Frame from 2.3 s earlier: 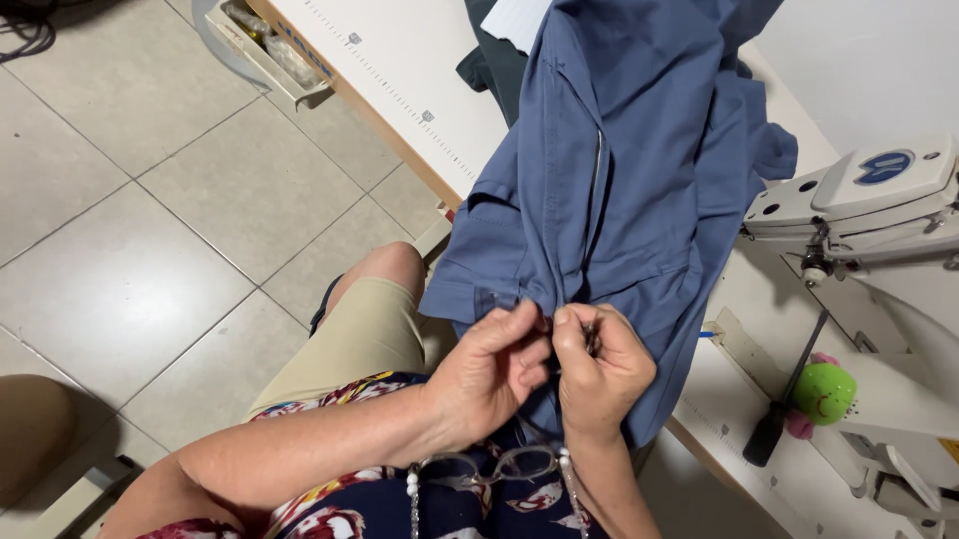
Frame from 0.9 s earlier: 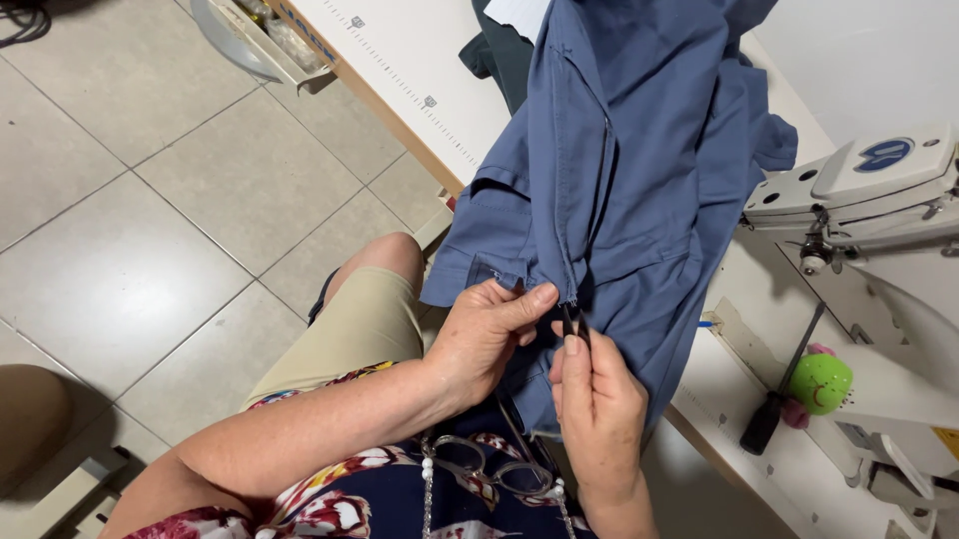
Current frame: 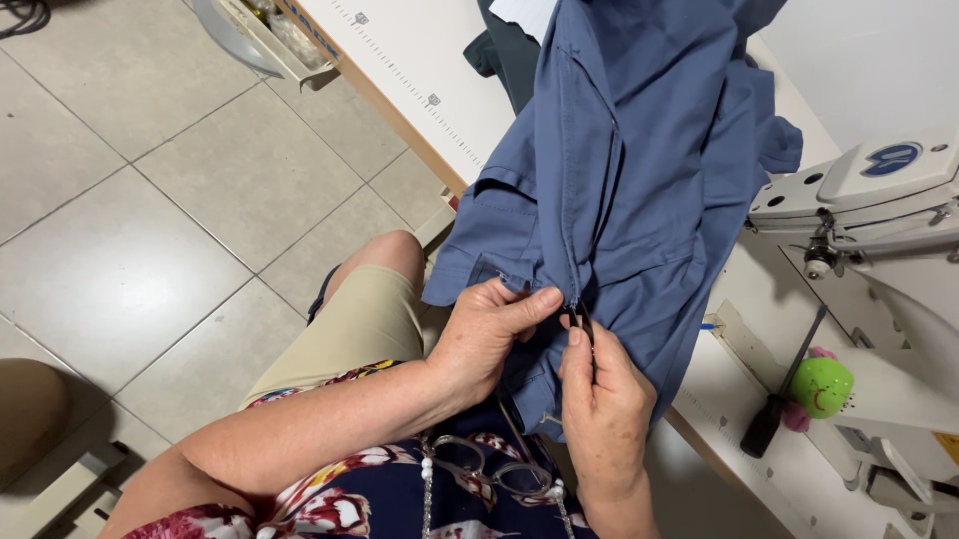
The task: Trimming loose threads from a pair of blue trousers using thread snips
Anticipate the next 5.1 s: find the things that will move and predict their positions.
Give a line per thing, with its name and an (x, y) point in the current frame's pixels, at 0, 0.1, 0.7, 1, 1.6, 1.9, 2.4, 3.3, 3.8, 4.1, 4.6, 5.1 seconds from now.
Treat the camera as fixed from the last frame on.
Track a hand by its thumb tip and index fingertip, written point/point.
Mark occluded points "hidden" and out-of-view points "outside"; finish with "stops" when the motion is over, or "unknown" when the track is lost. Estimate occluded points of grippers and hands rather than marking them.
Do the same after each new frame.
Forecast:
blue trousers: (632, 183) (633, 181) (636, 183) (633, 183) (632, 184) (632, 182) (640, 179) (609, 182) (635, 134) (628, 160) (630, 154) (629, 166)
black thread snips: (581, 325) (582, 325) (592, 319) (591, 314) (621, 340) (625, 313) (624, 307) (683, 89) outside (776, 64) (605, 280) (588, 307)
left hand: (560, 295)/(538, 315) (561, 295)/(553, 315) (580, 309)/(567, 320) (578, 311)/(560, 322) (569, 314)/(560, 312) (555, 303)/(553, 294) (546, 328)/(560, 305) (521, 283)/(537, 274) (478, 243)/(492, 242) (560, 249)/(572, 241) (519, 347)/(507, 328) (530, 342)/(533, 298)
right hand: (579, 337)/(569, 317) (580, 336)/(578, 313) (593, 329)/(564, 345) (597, 319)/(569, 342) (592, 314)/(606, 304) (598, 286)/(589, 300) (590, 296)/(586, 313) (637, 68)/(682, 61) outside (762, 48)/(750, 68) (563, 278)/(571, 288) (560, 288)/(559, 308)

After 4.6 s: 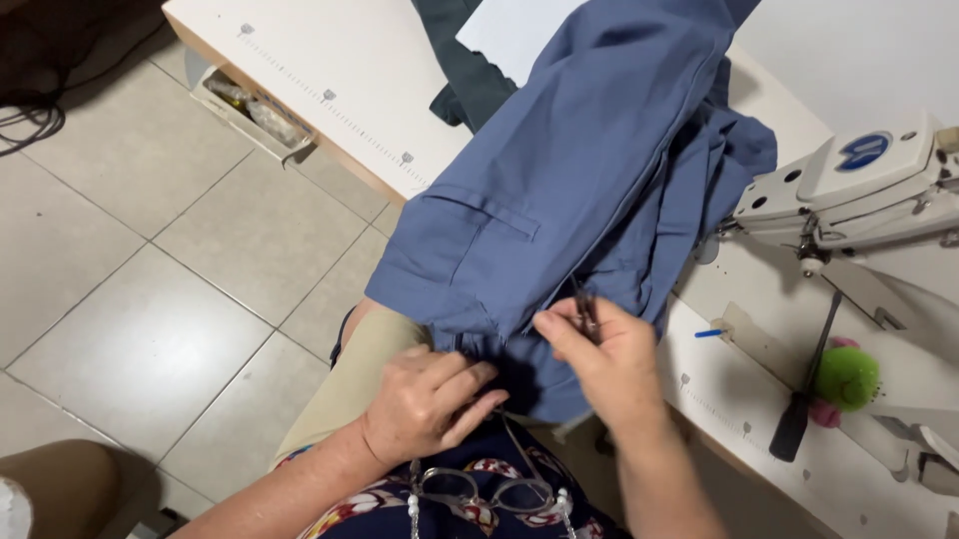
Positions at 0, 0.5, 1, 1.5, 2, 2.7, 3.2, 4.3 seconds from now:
blue trousers: (584, 187) (587, 198) (586, 196) (590, 213) (583, 212) (592, 209) (586, 213) (582, 210)
black thread snips: (583, 310) (570, 340) (578, 351) (555, 401) (566, 363) (595, 355) stops
left hand: (505, 390)/(491, 373) (517, 383)/(514, 338) (510, 327)/(515, 320) (539, 355)/(534, 349) (539, 360)/(542, 366) (586, 341)/(567, 332) (582, 354)/(558, 347) (569, 357)/(546, 347)
right hand: (542, 314)/(552, 322) (539, 325)/(542, 343) (546, 334)/(544, 346) (563, 392)/(532, 399) (561, 372)/(544, 389) (589, 368)/(572, 375) (602, 368)/(593, 369) (598, 369)/(592, 380)

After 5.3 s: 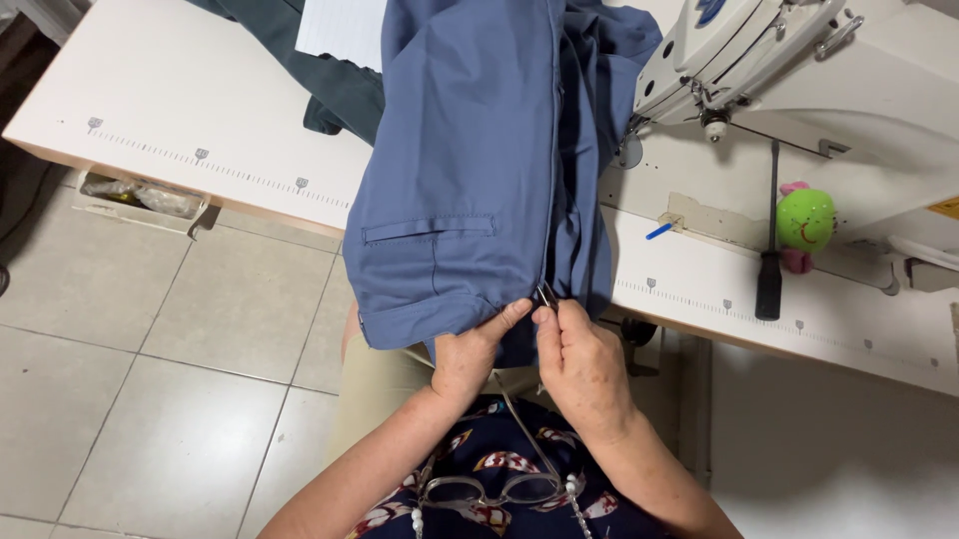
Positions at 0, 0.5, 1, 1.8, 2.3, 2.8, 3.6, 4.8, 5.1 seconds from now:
blue trousers: (482, 168) (485, 168) (460, 149) (406, 139) (404, 140) (412, 124) (468, 127) (463, 129) (469, 122)
black thread snips: (545, 296) (547, 295) (527, 283) (476, 170) (408, 252) (483, 219) (554, 215) (565, 333) (579, 287)
left hand: (540, 288)/(507, 294) (529, 293)/(510, 296) (459, 295)/(419, 338) (353, 244)/(350, 242) (337, 277)/(340, 234) (371, 237)/(392, 219) (474, 212)/(460, 249) (497, 311)/(468, 336) (527, 298)/(455, 305)
right hand: (545, 311)/(544, 323) (548, 309)/(544, 322) (525, 298)/(504, 282) (430, 168)/(437, 156) (365, 238)/(380, 212) (445, 220)/(443, 214) (512, 219)/(508, 235) (501, 358)/(534, 320) (546, 280)/(570, 292)

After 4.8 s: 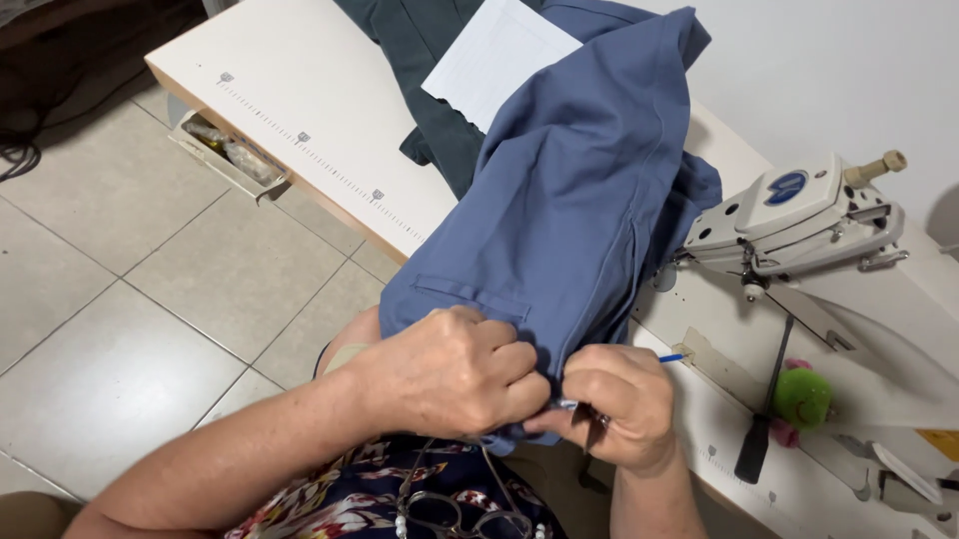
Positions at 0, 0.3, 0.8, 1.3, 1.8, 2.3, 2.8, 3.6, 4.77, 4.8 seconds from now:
blue trousers: (569, 217) (580, 215) (580, 211) (567, 234) (546, 286) (526, 314) (524, 307) (520, 317) stops
black thread snips: (593, 424) (616, 386) (650, 332) (647, 372) (599, 513) (554, 494) (552, 497) (553, 499) (547, 494) (547, 494)
left hand: (539, 380)/(505, 392) (580, 381)/(508, 361) (581, 325)/(557, 330) (546, 366)/(562, 361) (526, 464)/(532, 461) (486, 493)/(490, 484) (483, 443)/(484, 443) (518, 479)/(471, 474) (527, 476)/(488, 487) (527, 472)/(490, 489)
right hand: (530, 424)/(565, 400) (597, 371)/(607, 388) (616, 317)/(591, 336) (599, 357)/(588, 367) (569, 462)/(577, 461) (518, 462)/(519, 465) (526, 457)/(528, 466) (543, 515)/(538, 497) (535, 494)/(542, 495) (536, 493)/(543, 496)

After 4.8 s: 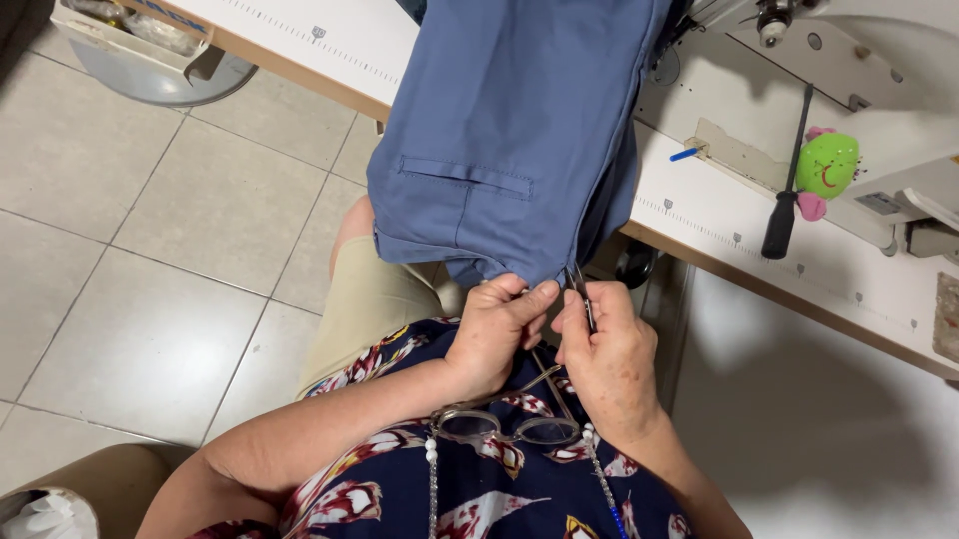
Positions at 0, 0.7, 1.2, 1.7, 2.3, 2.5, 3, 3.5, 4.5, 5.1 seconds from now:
blue trousers: (512, 127) (532, 122) (541, 104) (539, 99) (526, 100) (526, 105) (527, 101) (526, 97) (533, 104) (533, 103)
black thread snips: (580, 296) (614, 292) (631, 285) (633, 287) (631, 279) (627, 283) (638, 274) (633, 286) (633, 268) (641, 263)
left hand: (556, 286)/(522, 310) (579, 291)/(533, 317) (607, 266)/(585, 291) (594, 274)/(578, 301) (581, 281)/(570, 303) (587, 280)/(573, 300) (584, 275)/(576, 289) (599, 269)/(584, 294) (598, 279)/(590, 293) (591, 283)/(566, 307)
right hand: (569, 298)/(577, 300) (603, 295)/(610, 298) (624, 280)/(623, 287) (627, 280)/(631, 290) (624, 276)/(625, 284) (622, 280)/(625, 285) (627, 276)/(625, 284) (623, 295)/(633, 287) (625, 267)/(630, 279) (636, 262)/(638, 272)

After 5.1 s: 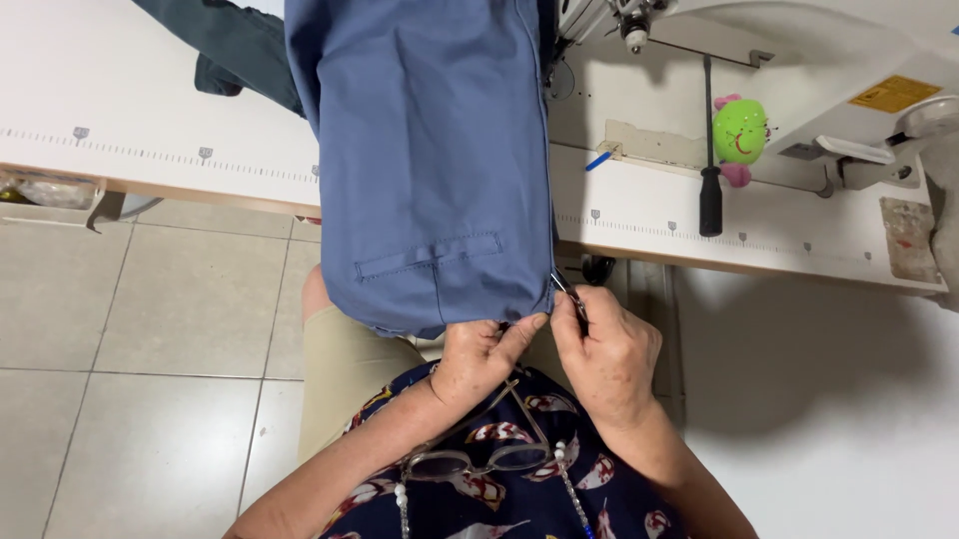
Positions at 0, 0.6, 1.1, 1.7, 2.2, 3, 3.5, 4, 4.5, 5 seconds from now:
blue trousers: (432, 162) (435, 159) (432, 153) (437, 152) (436, 150) (439, 151) (442, 151) (438, 144) (397, 128) (382, 101)
black thread snips: (569, 295) (572, 291) (571, 288) (582, 287) (582, 295) (578, 287) (582, 287) (575, 277) (539, 298) (498, 202)
left hand: (536, 318)/(519, 346) (542, 319)/(499, 355) (544, 315)/(532, 339) (539, 315)/(530, 336) (543, 310)/(541, 318) (549, 314)/(544, 326) (550, 315)/(549, 326) (545, 313)/(543, 321) (386, 336)/(399, 343) (298, 251)/(277, 268)
right hand: (565, 295)/(569, 304) (570, 302)/(579, 293) (571, 302)/(580, 292) (577, 288)/(581, 291) (575, 302)/(582, 296) (582, 301)/(584, 293) (579, 291)/(589, 284) (573, 288)/(570, 290) (485, 292)/(503, 267) (442, 196)/(471, 156)

